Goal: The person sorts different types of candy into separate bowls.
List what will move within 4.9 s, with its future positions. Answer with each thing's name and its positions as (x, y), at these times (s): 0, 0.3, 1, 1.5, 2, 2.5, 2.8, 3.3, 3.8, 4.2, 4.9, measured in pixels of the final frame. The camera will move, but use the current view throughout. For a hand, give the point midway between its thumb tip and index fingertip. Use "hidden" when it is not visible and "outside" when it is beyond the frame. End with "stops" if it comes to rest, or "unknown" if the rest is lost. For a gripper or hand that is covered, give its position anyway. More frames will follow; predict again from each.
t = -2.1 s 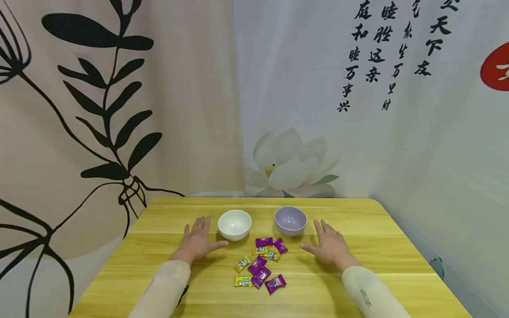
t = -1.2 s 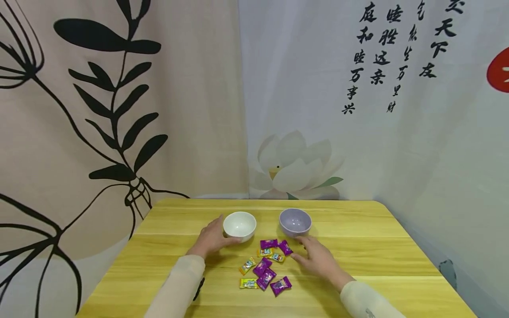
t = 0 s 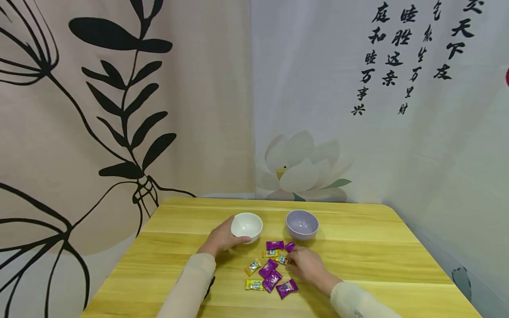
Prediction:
orange-yellow wrapped candy: (282, 260) (282, 260) (269, 236) (258, 222) (248, 234) stops
right hand: (282, 263) (282, 261) (269, 237) (257, 222) (263, 221) (263, 236) (259, 252) (249, 262) (248, 265) (247, 265) (247, 261)

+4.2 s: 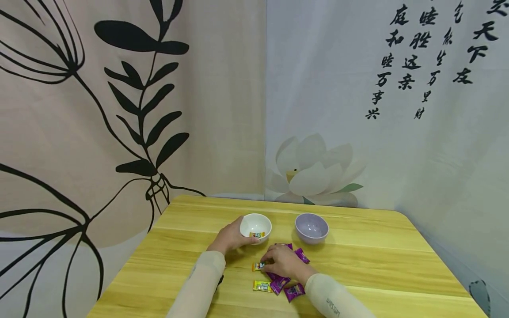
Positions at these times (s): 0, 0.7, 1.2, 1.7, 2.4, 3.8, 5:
orange-yellow wrapped candy: (259, 266) (260, 261) (267, 234) (264, 224) (253, 232) stops
bright yellow wrapped candy: (262, 286) (262, 286) (262, 286) (262, 286) (262, 286) (261, 285) (255, 276)
right hand: (256, 266) (256, 262) (263, 238) (260, 227) (263, 227) (259, 287) (253, 276)

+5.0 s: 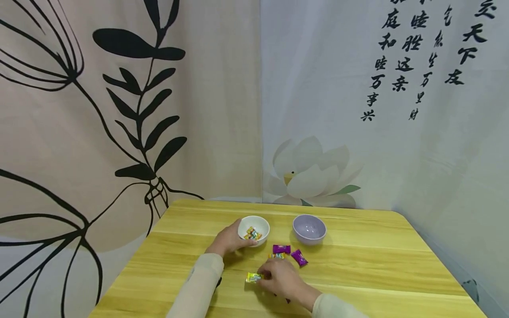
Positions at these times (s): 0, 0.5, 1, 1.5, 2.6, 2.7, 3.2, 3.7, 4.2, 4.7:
bright yellow wrapped candy: (254, 277) (259, 256) (270, 236) (263, 231) (253, 241) stops
right hand: (252, 278) (257, 257) (269, 239) (263, 234) (274, 238) (276, 241) (282, 255) (280, 262) stops

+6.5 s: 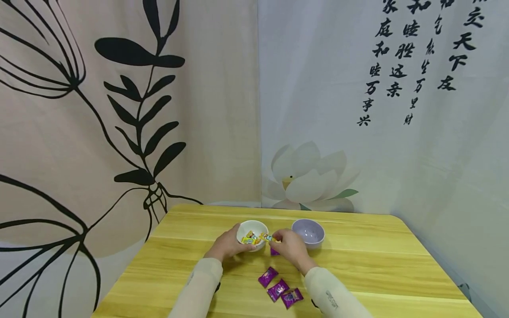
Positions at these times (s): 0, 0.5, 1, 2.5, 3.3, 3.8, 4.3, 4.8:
orange-yellow wrapped candy: (266, 238) (257, 234) (254, 238) stops
left hand: (245, 237) (246, 237) (246, 236) (240, 232) (236, 239) (248, 260) (263, 272) (264, 276)
right hand: (267, 241) (257, 236) (256, 234) (304, 226) (310, 230) stops

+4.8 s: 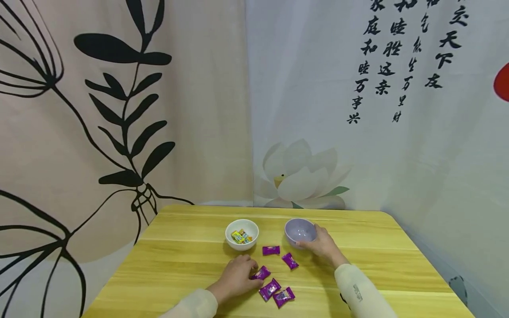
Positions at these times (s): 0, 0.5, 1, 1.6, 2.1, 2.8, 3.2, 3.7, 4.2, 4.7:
purple wrapped candy: (260, 275) (261, 274) (264, 260) (280, 238) (291, 225) (304, 240) stops
left hand: (255, 276) (255, 275) (258, 264) (275, 240) (285, 227) (284, 228) (276, 242) (266, 268) (268, 291) (265, 288)

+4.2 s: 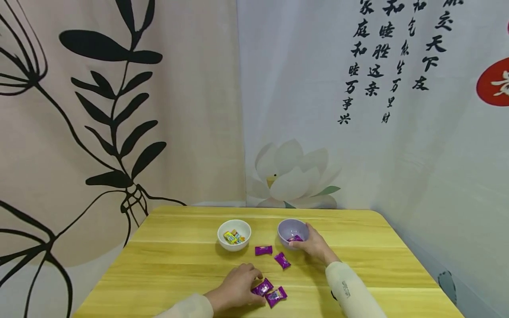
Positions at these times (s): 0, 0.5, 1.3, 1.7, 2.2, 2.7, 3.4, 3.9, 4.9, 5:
purple wrapped candy: (262, 288) (262, 286) (261, 270) (265, 258) (268, 245) (279, 232) (291, 239) stops
left hand: (260, 291) (257, 288) (256, 270) (260, 259) (264, 247) (275, 233) (283, 226) (279, 228) (272, 283) (273, 289)

